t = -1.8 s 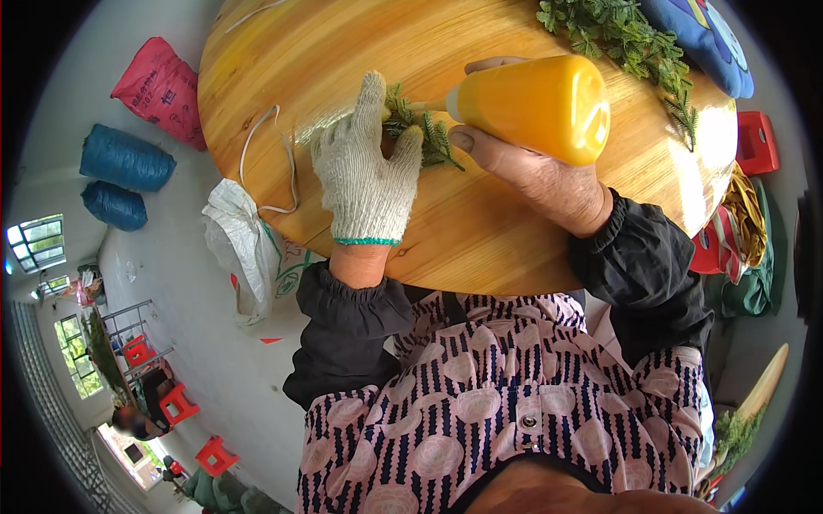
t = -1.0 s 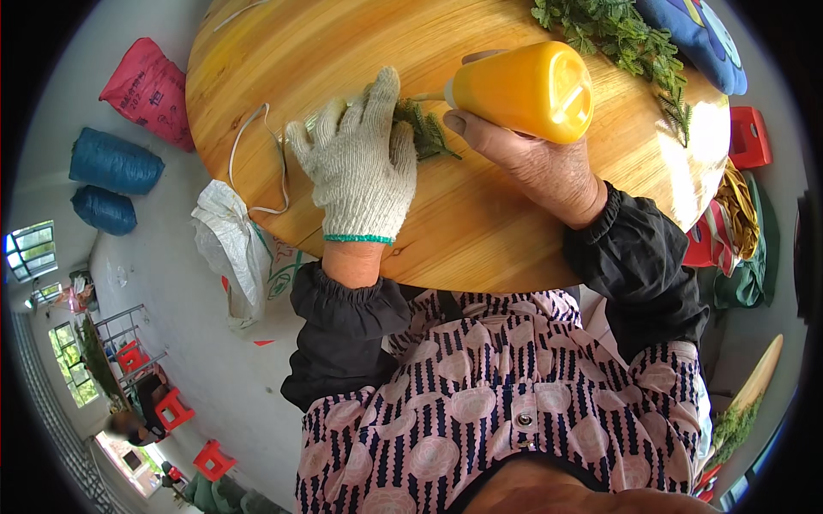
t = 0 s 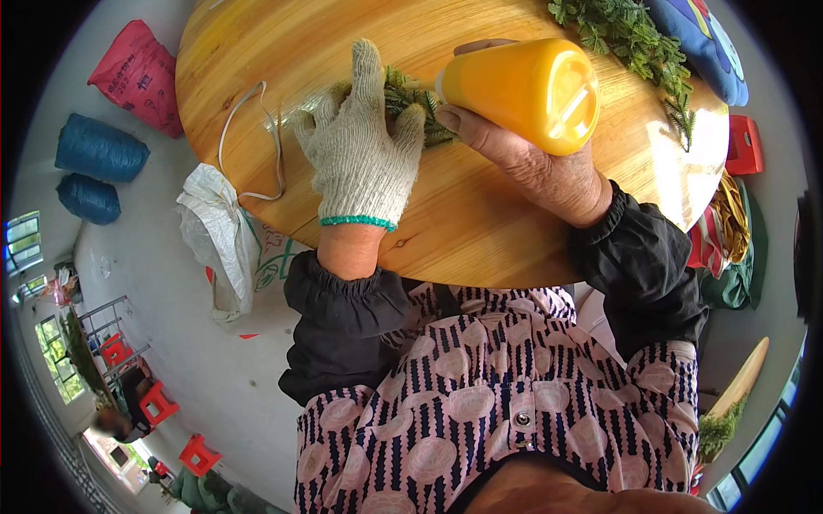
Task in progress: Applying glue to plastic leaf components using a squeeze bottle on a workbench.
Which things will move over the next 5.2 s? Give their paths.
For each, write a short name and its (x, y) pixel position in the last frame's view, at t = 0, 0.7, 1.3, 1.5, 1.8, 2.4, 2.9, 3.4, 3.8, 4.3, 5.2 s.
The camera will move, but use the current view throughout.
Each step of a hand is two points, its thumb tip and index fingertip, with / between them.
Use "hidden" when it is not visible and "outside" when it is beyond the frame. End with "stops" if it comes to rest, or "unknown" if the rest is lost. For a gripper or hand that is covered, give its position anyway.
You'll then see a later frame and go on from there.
yellow glue squeeze bottle: (521, 94) (539, 95) (570, 95) (581, 97) (599, 101) (619, 110) (610, 109) (626, 92) (638, 43) (640, 41) (664, 57)
green plastic fir sprig: (408, 102) (416, 108) (415, 109) (414, 111) (415, 112) (413, 114) (412, 111) (407, 110) (376, 93) outside hidden
left hand: (409, 116)/(362, 51) (399, 117)/(376, 53) (398, 112)/(377, 54) (396, 113)/(377, 56) (397, 115)/(379, 56) (396, 117)/(381, 58) (421, 120)/(385, 61) (415, 125)/(381, 67) (353, 85)/(360, 37) outside (416, 46)/outside
right hand: (456, 136)/(436, 117) (481, 142)/(461, 126) (496, 158)/(493, 107) (513, 161)/(510, 96) (520, 159)/(532, 65) (555, 150)/(584, 98) (528, 167)/(531, 67) (565, 135)/(585, 67) (599, 44)/(583, 49) (609, 32)/(586, 39) (636, 31)/(623, 29)

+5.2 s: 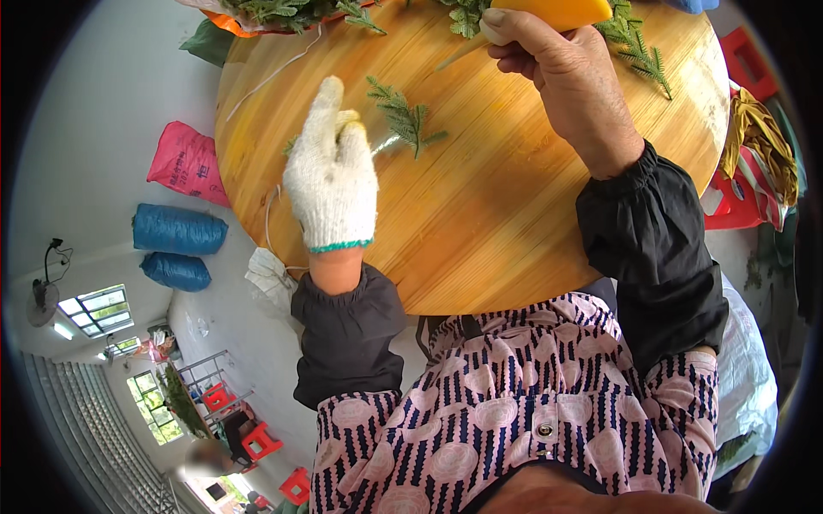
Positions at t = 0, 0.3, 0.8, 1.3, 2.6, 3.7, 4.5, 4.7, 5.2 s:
yellow glue squeeze bottle: (553, 12) (554, 8) (533, 21) (519, 35) (512, 38) (528, 29) (471, 69) (468, 68) (470, 57)
green plastic fir sprig with forked stem: (404, 117) (411, 104) (412, 110) (404, 118) (393, 128) (413, 129) (426, 122) stops
left hand: (356, 130)/(333, 95) (399, 113)/(375, 67) (407, 122)/(381, 84) (399, 134)/(367, 98) (378, 135)/(357, 95) (412, 127)/(382, 79) (452, 142)/(370, 82) stops
right hand: (500, 11)/(498, 15) (503, 12)/(503, 16) (477, 53)/(473, 45) (451, 84)/(461, 56) (454, 74)/(456, 50) (468, 67)/(475, 32) (418, 127)/(416, 93) (417, 125)/(415, 92) (423, 113)/(421, 81)

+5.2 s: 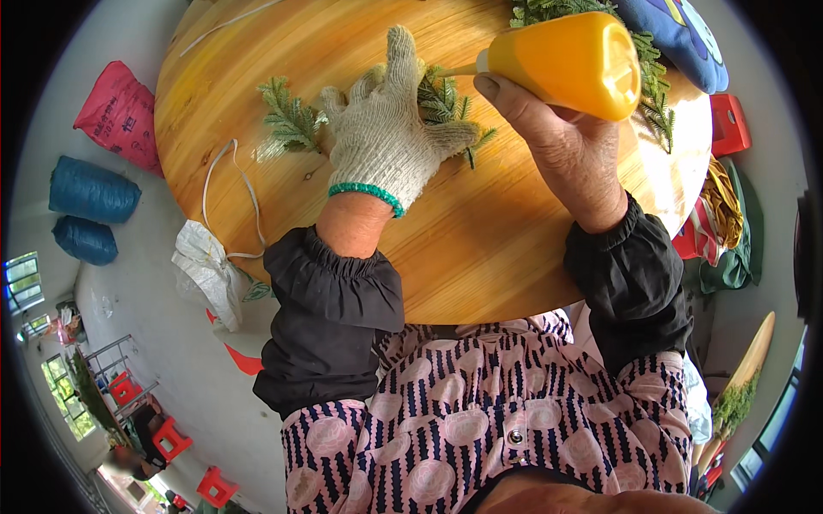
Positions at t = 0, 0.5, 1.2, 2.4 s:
yellow glue squeeze bottle: (563, 64) (547, 65) (565, 55) (611, 98)
left hand: (466, 132)/(395, 40) (466, 131)/(395, 39) (456, 132)/(397, 32) (450, 143)/(432, 65)
right hand: (486, 96)/(493, 62) (470, 107)/(476, 75) (486, 111)/(499, 46) (527, 129)/(545, 65)

